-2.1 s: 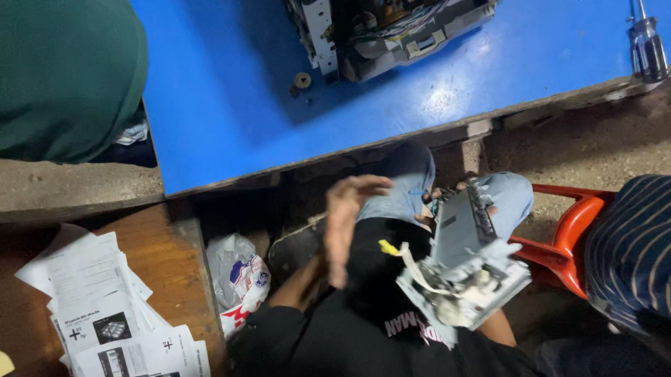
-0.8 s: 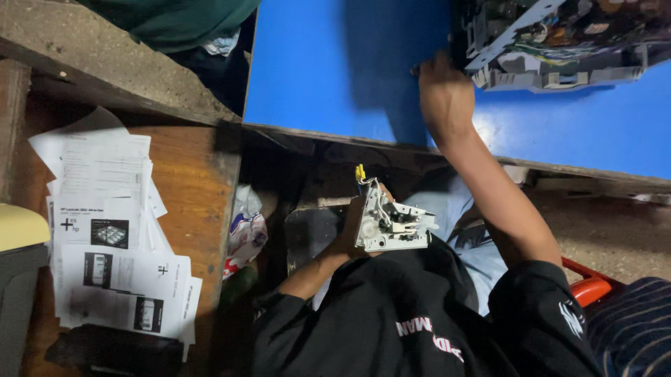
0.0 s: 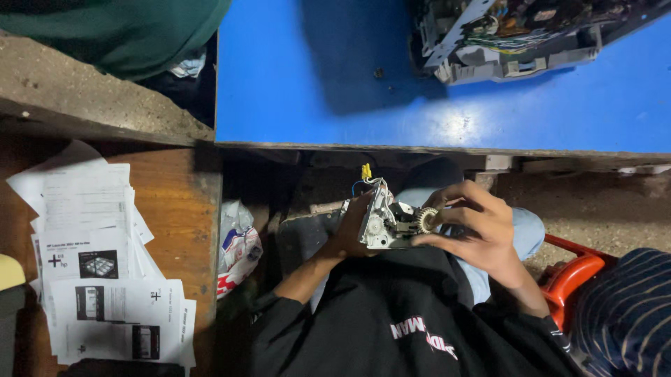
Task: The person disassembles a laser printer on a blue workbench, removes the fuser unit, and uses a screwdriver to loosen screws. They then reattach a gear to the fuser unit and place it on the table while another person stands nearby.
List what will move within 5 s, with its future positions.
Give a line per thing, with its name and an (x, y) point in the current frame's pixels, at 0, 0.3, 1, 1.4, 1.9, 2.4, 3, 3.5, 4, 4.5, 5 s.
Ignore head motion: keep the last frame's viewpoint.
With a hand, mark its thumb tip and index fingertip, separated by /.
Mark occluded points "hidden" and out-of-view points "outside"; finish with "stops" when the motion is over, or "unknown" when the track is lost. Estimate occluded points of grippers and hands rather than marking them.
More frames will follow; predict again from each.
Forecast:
metal printer fuser unit: (392, 221) (395, 224) (383, 233) (385, 232) (387, 243) (386, 246) (390, 253) (394, 259) (376, 255) (388, 248) (387, 248)
cream plastic drive gear: (428, 219) (426, 221) (455, 191) (468, 192) (469, 202) (473, 213) (485, 230) (494, 255) (475, 272) (499, 303) (484, 296)
left hand: (394, 240)/(387, 194) (393, 240)/(391, 201) (420, 210)/(411, 211) (417, 181)/(427, 217) (426, 191)/(438, 237) (435, 203)/(441, 251) (441, 213)/(442, 257) (452, 227)/(448, 263) (442, 240)/(428, 269) (448, 251)/(431, 277) (455, 253)/(429, 282)
right hand: (415, 241)/(437, 214) (428, 240)/(436, 220) (455, 200)/(454, 182) (468, 202)/(459, 181) (470, 210)/(466, 193) (472, 219)/(484, 218) (485, 242)/(481, 224) (485, 265)/(484, 246) (467, 272)/(458, 270) (475, 311)/(492, 282) (477, 301)/(468, 299)

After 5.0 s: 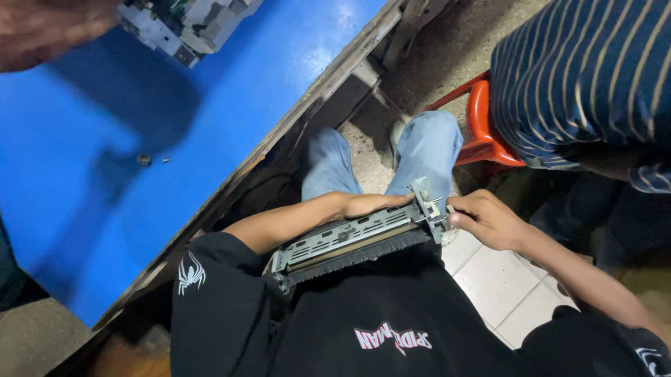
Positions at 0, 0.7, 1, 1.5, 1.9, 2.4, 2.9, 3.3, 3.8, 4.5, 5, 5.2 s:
metal printer fuser unit: (356, 240) (358, 237) (365, 235) (367, 224) (365, 223) (350, 203) (335, 193) (324, 192) (277, 163) (273, 163) stops
cream plastic drive gear: (450, 214) (452, 215) (459, 212) (447, 194) (437, 180) (407, 140) (378, 123) (353, 108) (319, 88) hidden hidden hidden
left hand: (409, 194)/(413, 233) (414, 196)/(418, 229) (422, 196)/(424, 230) (408, 174)/(418, 194) (399, 170)/(417, 186) (370, 141)/(392, 166) (352, 126)/(381, 146) (337, 127)/(362, 143) (302, 83)/(331, 106) (291, 91)/(289, 83) (266, 228)/(208, 196) (253, 221)/(221, 207)
right hand: (452, 220)/(451, 219) (447, 233)/(450, 201) (454, 223)/(457, 203) (436, 171)/(447, 182) (428, 189)/(432, 168) (406, 150)/(406, 132) (384, 117)/(402, 117) (368, 104)/(392, 117) (333, 161)/(316, 111) (329, 130)/(311, 95) (326, 124)/(301, 87) (325, 126)/(298, 85)

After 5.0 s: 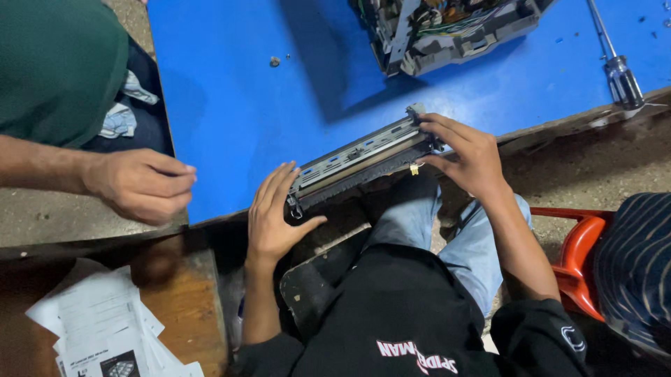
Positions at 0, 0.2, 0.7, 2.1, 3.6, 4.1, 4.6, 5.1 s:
left hand: (323, 217)/(298, 165) (310, 206)/(298, 180) (315, 201)/(301, 170) (314, 200)/(300, 165) (316, 192)/(299, 162) (316, 190)/(300, 160) (316, 194)/(300, 161) (314, 196)/(302, 168)
right hand: (421, 162)/(425, 125) (420, 163)/(425, 122) (424, 159)/(431, 120) (457, 133)/(450, 127) (452, 135)/(454, 124) (454, 131)/(451, 123) (452, 134)/(452, 124) (460, 128)/(456, 125)

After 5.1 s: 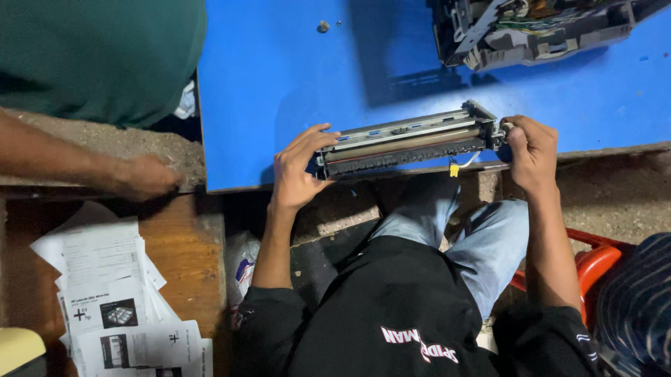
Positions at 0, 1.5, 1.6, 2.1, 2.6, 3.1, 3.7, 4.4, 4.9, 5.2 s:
left hand: (340, 175)/(333, 142) (344, 166)/(336, 137) (344, 166)/(336, 137) (342, 171)/(336, 137) (343, 172)/(335, 138) (343, 168)/(333, 142) (347, 178)/(334, 147) (349, 181)/(338, 149) (377, 155)/(381, 133) (380, 152)/(384, 135)
right hand: (512, 128)/(505, 123) (512, 128)/(508, 123) (506, 140)/(510, 123) (509, 125)/(515, 135) (510, 126)/(507, 142) (473, 157)/(485, 112) (468, 157)/(482, 123) (469, 158)/(482, 121) (466, 157)/(477, 122) (483, 165)/(500, 112)

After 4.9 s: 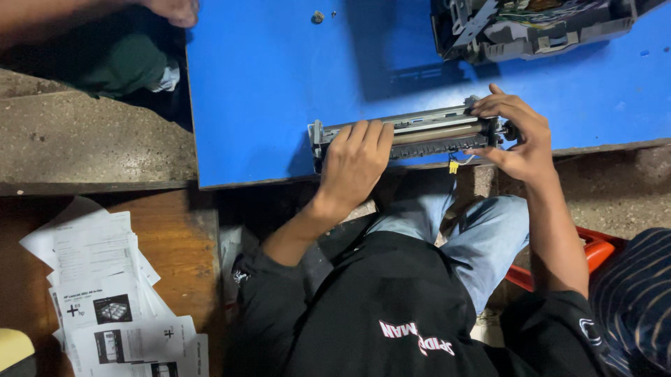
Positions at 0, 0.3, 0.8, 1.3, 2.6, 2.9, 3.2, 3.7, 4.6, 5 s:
right hand: (469, 150)/(483, 114) (489, 160)/(509, 104) (509, 134)/(513, 119) (504, 139)/(510, 121) (504, 153)/(517, 124) (502, 154)/(507, 136) (501, 152)/(506, 140) (520, 131)/(513, 127) (511, 147)/(519, 125) (534, 141)/(518, 121)

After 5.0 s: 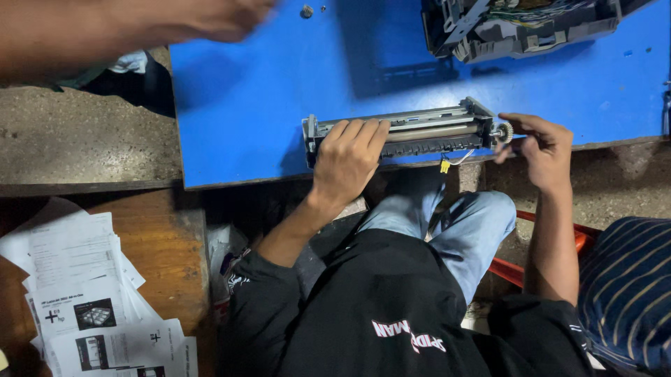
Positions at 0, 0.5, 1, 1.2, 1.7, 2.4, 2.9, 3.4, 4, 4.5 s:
left hand: (375, 141)/(382, 119) (375, 145)/(384, 121) (374, 157)/(382, 121) (374, 154)/(384, 121) (376, 156)/(382, 117) (378, 160)/(377, 112) (376, 157)/(376, 110) (359, 163)/(326, 88) (353, 156)/(338, 109) (353, 157)/(338, 113)
right hand: (522, 138)/(507, 119) (504, 143)/(506, 122) (513, 139)/(502, 121) (505, 136)/(499, 126) (492, 145)/(506, 130) (489, 139)/(497, 115) (488, 115)/(501, 134) (497, 134)/(500, 114) (506, 117)/(511, 135) (508, 133)/(499, 133)

